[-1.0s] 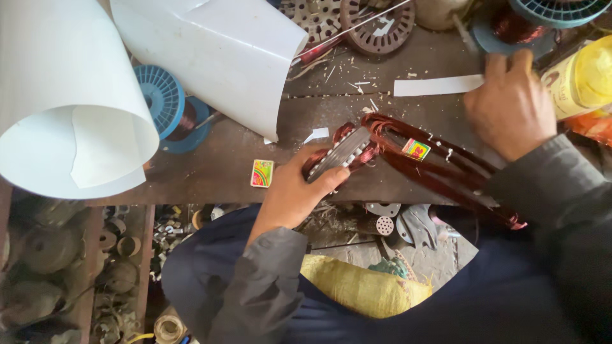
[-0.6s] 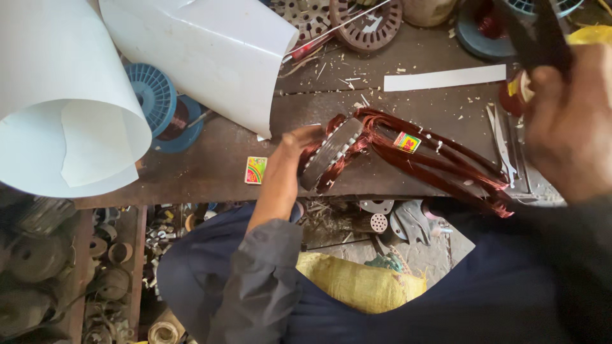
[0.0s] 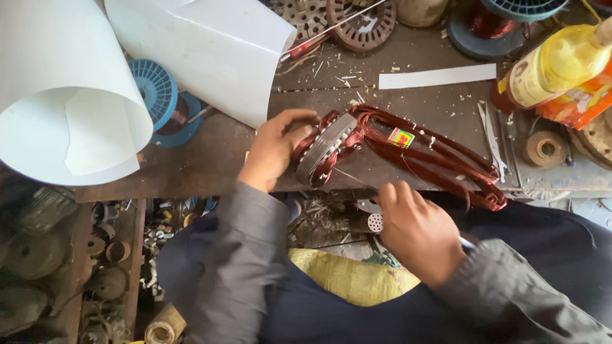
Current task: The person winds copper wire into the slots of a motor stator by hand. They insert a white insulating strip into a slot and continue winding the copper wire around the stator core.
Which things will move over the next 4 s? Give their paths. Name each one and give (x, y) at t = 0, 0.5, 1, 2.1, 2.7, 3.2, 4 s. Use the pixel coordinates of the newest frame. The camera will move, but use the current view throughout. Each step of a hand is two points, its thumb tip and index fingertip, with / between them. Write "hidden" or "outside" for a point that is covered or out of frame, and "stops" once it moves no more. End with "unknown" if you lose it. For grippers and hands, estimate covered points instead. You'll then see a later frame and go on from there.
motor stator with copper windings: (326, 148) (340, 149) (340, 147) (354, 151) (336, 139) (323, 154) (313, 150)
large metal scissors: (381, 194) (386, 177) (380, 172) hidden (436, 212) (402, 221) hidden
left hand: (309, 132)/(312, 119) (332, 147)/(345, 122) (333, 146)/(341, 123) (335, 144)/(338, 118) (346, 138)/(341, 108) (321, 154)/(324, 129) (300, 152)/(294, 125)
right hand: (386, 204)/(391, 202) (369, 172)/(372, 166) (368, 174)/(375, 166) (379, 172)/(378, 158) (359, 185)/(354, 159) (337, 195)/(338, 186) (322, 200)/(325, 182)

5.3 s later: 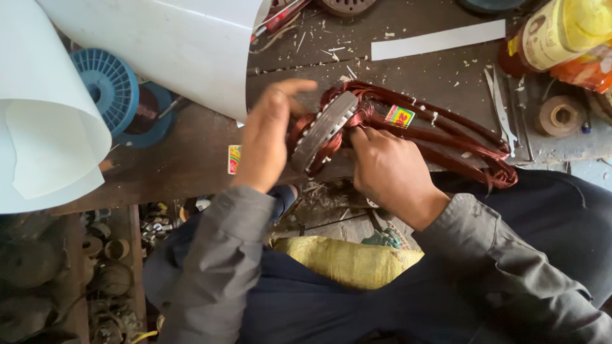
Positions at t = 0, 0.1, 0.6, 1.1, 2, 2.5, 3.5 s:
large metal scissors: hidden hidden (367, 148) (360, 146) (349, 144) (351, 145) (431, 191)
left hand: (288, 99)/(307, 89) (290, 98)/(296, 88) (319, 142)/(316, 107) (321, 139)/(317, 107) (317, 130)/(314, 104) (319, 134)/(314, 108) (318, 141)/(313, 111)
right hand: (356, 154)/(364, 147) (356, 157)/(365, 153) (360, 160)/(373, 154) (358, 160)/(371, 155) (355, 158)/(363, 152) (360, 174)/(361, 157) (348, 162)/(343, 148)

